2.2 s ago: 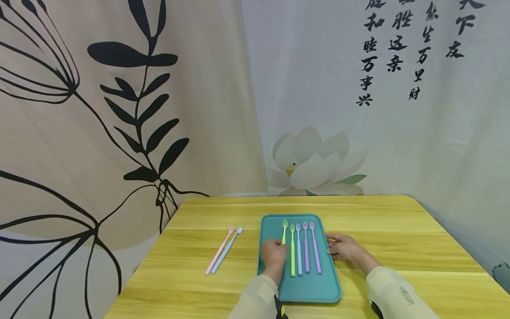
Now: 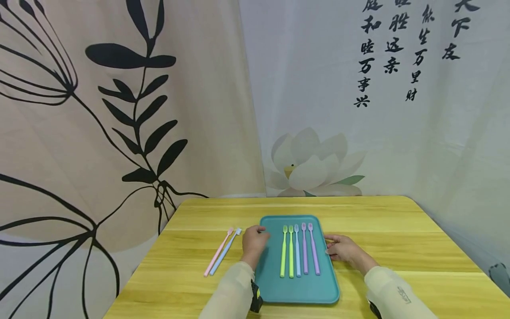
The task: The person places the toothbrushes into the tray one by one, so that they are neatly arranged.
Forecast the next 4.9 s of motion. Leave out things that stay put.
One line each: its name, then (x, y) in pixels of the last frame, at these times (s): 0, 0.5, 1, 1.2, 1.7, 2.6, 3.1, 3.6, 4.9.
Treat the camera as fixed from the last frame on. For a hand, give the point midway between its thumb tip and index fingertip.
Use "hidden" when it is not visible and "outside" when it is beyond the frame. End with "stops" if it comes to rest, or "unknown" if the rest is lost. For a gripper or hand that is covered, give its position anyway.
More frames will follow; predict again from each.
left hand: (263, 231) (253, 226) (243, 224) (239, 224) (229, 225) (218, 235) (216, 241) (215, 246) (214, 250)

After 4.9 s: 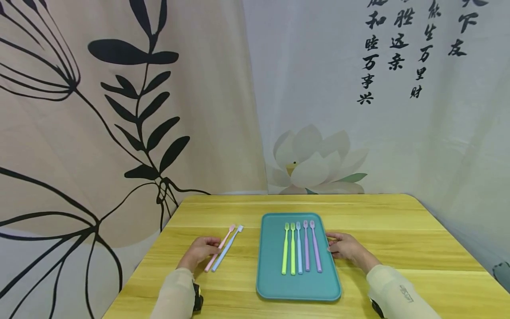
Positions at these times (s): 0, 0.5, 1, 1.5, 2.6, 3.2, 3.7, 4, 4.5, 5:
pink toothbrush: (219, 248) (220, 247) (219, 245) (216, 241) (232, 229) (242, 227) (252, 228) (255, 229) (262, 232) (268, 236)
left hand: (216, 246) (217, 246) (216, 244) (213, 239) (229, 227) (239, 225) (248, 225) (252, 227) (259, 230) (265, 234)

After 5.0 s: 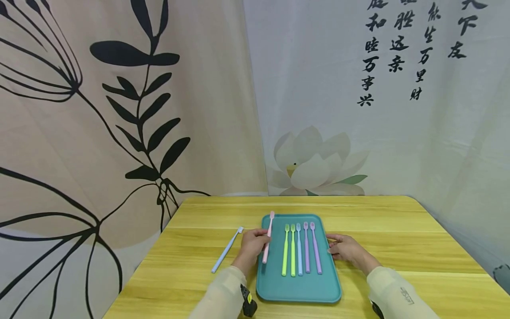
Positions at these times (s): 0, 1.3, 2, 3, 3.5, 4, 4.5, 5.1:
pink toothbrush: (269, 237) (279, 247) stops
left hand: (265, 235) (275, 245) (274, 247) (259, 234) (249, 231) (238, 231) (230, 236) (225, 244)

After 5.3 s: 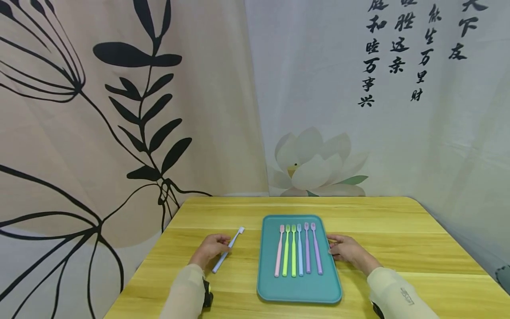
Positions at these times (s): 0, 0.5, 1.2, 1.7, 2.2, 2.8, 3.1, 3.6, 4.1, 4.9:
light blue toothbrush: (228, 250) (228, 250) (227, 250) (228, 248) (230, 244) (243, 238) (246, 237) (254, 238) (259, 237) (266, 240)
left hand: (226, 245) (227, 246) (227, 246) (226, 246) (229, 240) (240, 235) (243, 235) (251, 234) (254, 233) (263, 235)

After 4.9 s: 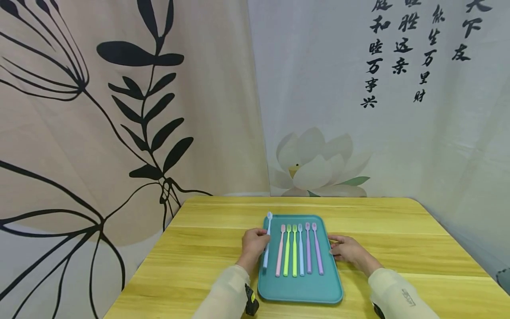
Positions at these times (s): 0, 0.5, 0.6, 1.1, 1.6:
light blue toothbrush: (268, 240) (271, 245) (272, 246) (273, 249) (273, 250)
left hand: (264, 235) (268, 240) (268, 240) (269, 246) (266, 249)

